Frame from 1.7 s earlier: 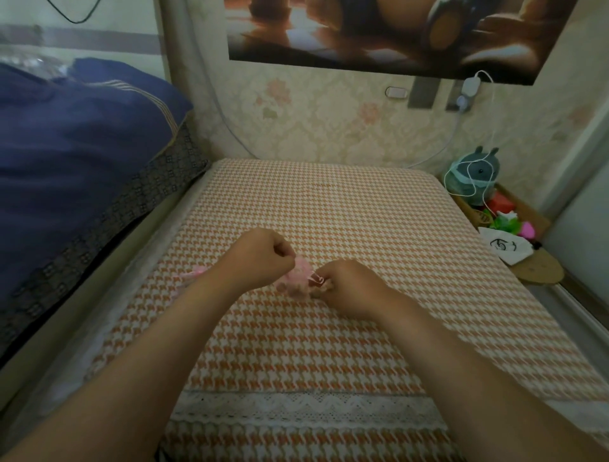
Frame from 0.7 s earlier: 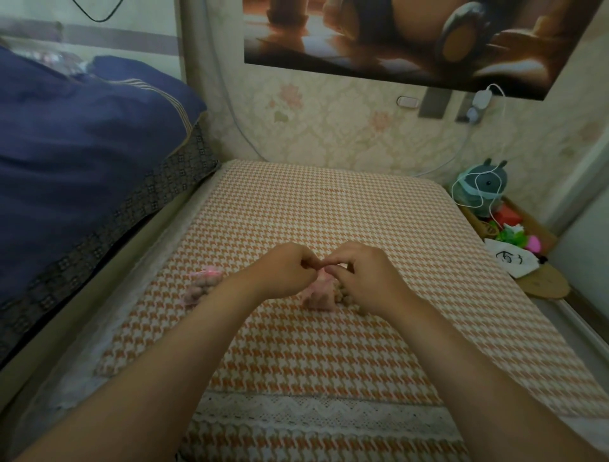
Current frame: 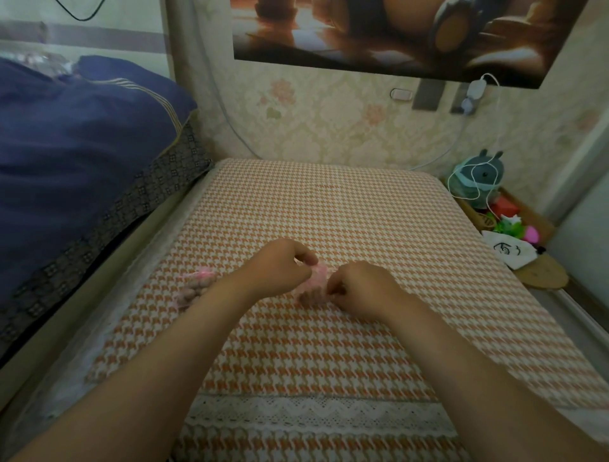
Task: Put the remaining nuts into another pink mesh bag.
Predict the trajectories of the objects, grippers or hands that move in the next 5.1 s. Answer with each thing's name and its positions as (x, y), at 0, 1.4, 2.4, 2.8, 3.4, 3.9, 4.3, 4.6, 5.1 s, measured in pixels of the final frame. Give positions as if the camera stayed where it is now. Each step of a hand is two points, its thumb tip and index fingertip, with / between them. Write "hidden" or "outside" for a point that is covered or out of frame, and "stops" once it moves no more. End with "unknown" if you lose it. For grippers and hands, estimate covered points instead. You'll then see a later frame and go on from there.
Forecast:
pink mesh drawstring bag: (313, 288) (317, 289) (316, 290) (315, 290) (317, 291) (320, 291) (318, 291) (354, 297) (366, 293)
left hand: (307, 266)/(317, 259) (319, 267)/(325, 267) (313, 272)/(322, 262) (312, 272)/(323, 262) (316, 273)/(328, 264) (320, 275)/(334, 270) (328, 273)/(336, 267) (326, 263)/(344, 260) (343, 291)/(336, 293)
right hand: (330, 292)/(324, 290) (352, 291)/(344, 289) (344, 255)/(341, 253) (321, 259)/(319, 253) (352, 294)/(346, 291) (322, 265)/(323, 259) (330, 269)/(333, 279) (367, 275)/(374, 287) (380, 275)/(395, 294)

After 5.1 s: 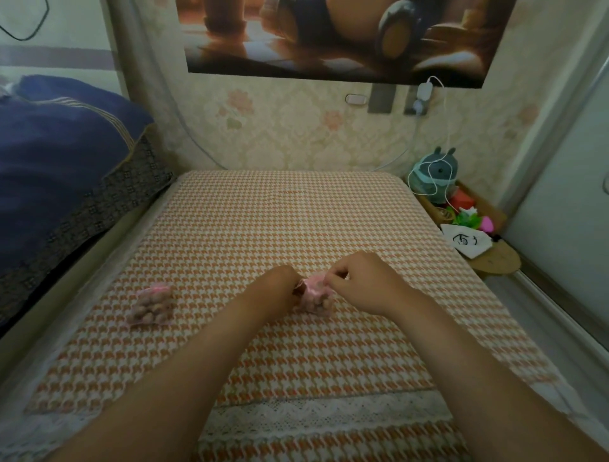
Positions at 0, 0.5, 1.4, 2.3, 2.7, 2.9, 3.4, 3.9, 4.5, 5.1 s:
pink mesh drawstring bag: (316, 294) (320, 298) (318, 295) (320, 296) (318, 295) (301, 286) (281, 291) stops
left hand: (299, 294)/(293, 297) (328, 271)/(331, 267) (297, 283)/(304, 279) (331, 276)/(327, 269) (323, 268)/(321, 273) (303, 265)/(304, 267) (278, 269)/(283, 269) (277, 266)/(286, 264) stops
right hand: (329, 276)/(344, 293) (329, 275)/(329, 287) (329, 274)/(324, 282) (332, 274)/(326, 283) (327, 270)/(319, 276) (330, 261)/(319, 259) (319, 282)/(310, 276) (277, 258)/(279, 254) (308, 261)/(299, 256) (319, 278)/(313, 277)

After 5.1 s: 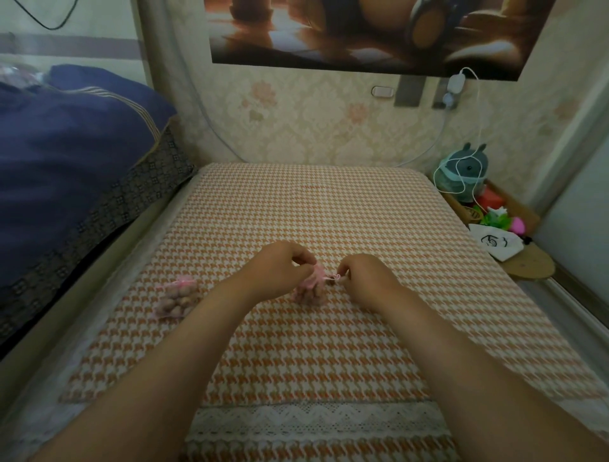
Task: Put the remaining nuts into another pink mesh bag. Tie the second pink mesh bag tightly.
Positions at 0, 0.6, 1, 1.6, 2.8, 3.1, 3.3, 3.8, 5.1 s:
left hand: (311, 263)/(316, 261) (310, 263)/(318, 260) (308, 266)/(318, 264) (305, 265)/(313, 261) (311, 281)/(310, 249) (311, 295)/(313, 283) (319, 300)/(321, 282) (314, 298)/(314, 286) (274, 272)/(272, 288)
right hand: (346, 277)/(339, 276) (311, 265)/(304, 256) (308, 267)/(304, 269) (331, 279)/(334, 289) (318, 272)/(312, 271) (323, 273)/(315, 274) (315, 275)/(316, 277) (306, 281)/(305, 281) (337, 273)/(337, 280)

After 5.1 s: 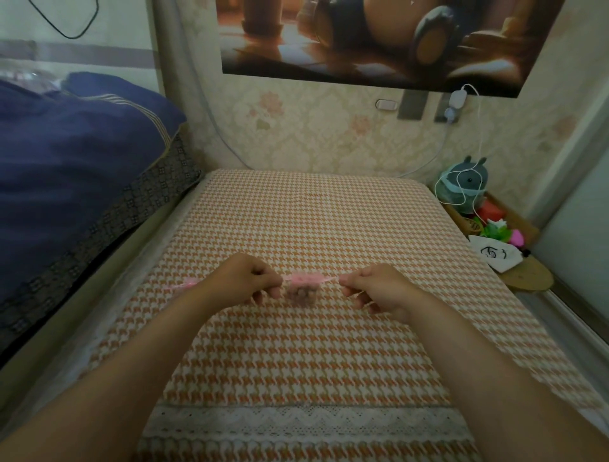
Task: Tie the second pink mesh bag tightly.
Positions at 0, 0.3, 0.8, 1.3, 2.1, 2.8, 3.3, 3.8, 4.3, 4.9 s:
pink mesh drawstring bag: (304, 290) (305, 297) (305, 300) (304, 313) (308, 318) (304, 307) (293, 297) (282, 300) (287, 304) (296, 304)
left hand: (279, 277)/(277, 292) (266, 280)/(264, 294) (269, 282)/(272, 293) (298, 290)/(304, 299) (308, 290)/(309, 298) (312, 324)/(305, 294) (285, 284)/(281, 293) (269, 286)/(264, 296) (288, 273)/(290, 283) (293, 284)/(295, 278)
right hand: (341, 280)/(340, 287) (345, 285)/(347, 294) (345, 296)/(345, 305) (318, 275)/(313, 277) (299, 287)/(306, 296) (310, 290)/(306, 295) (306, 283)/(306, 288) (285, 287)/(288, 290) (287, 286)/(289, 294) (295, 280)/(295, 285)

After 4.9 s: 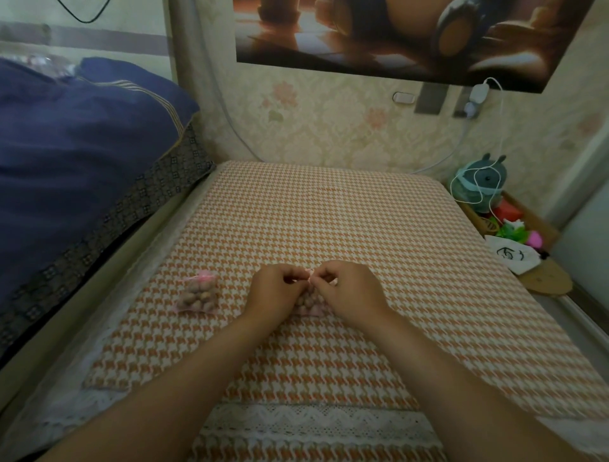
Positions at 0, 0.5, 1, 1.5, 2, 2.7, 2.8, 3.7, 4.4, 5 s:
pink mesh drawstring bag: (311, 301) (311, 304) (322, 302) (316, 305) (316, 307) (324, 312) (324, 312) (319, 311) stops
left hand: (308, 280)/(310, 274) (310, 281)/(304, 252) (310, 280)/(317, 270) (314, 279)/(320, 280) (318, 281)/(319, 285) (320, 290)/(319, 290) (319, 290)/(318, 292) (314, 289)/(307, 297) (325, 300)/(321, 292) (326, 301)/(321, 297)
right hand: (311, 276)/(311, 281) (305, 279)/(303, 278) (318, 284)/(316, 290) (319, 281)/(317, 289) (322, 282)/(322, 290) (323, 284)/(323, 298) (322, 286)/(321, 298) (330, 286)/(333, 297) (323, 282)/(326, 297) (326, 302)/(330, 302)

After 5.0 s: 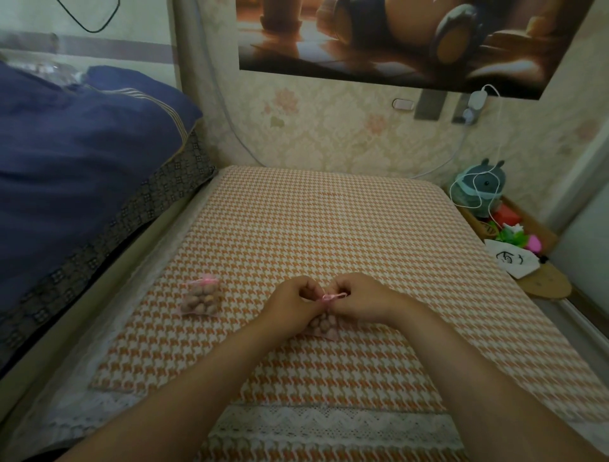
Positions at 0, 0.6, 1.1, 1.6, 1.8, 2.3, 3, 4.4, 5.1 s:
pink mesh drawstring bag: (322, 319) (323, 319) (324, 318) (321, 313) (317, 310) (317, 308) (319, 308) (324, 313) (325, 308)
left hand: (328, 304)/(323, 300) (330, 307)/(330, 295) (327, 289)/(329, 297) (309, 274)/(320, 285) (302, 271)/(309, 278) (294, 269)/(303, 271) (318, 274)/(322, 286) (334, 289)/(337, 296) (317, 280)/(312, 285)
right hand: (328, 305)/(332, 305) (339, 275)/(328, 272) (334, 265)/(330, 261) (334, 283)/(327, 292) (343, 271)/(338, 277) (349, 300)/(345, 304) (332, 274)/(321, 277) (327, 281)/(322, 281) (321, 283)/(317, 287)

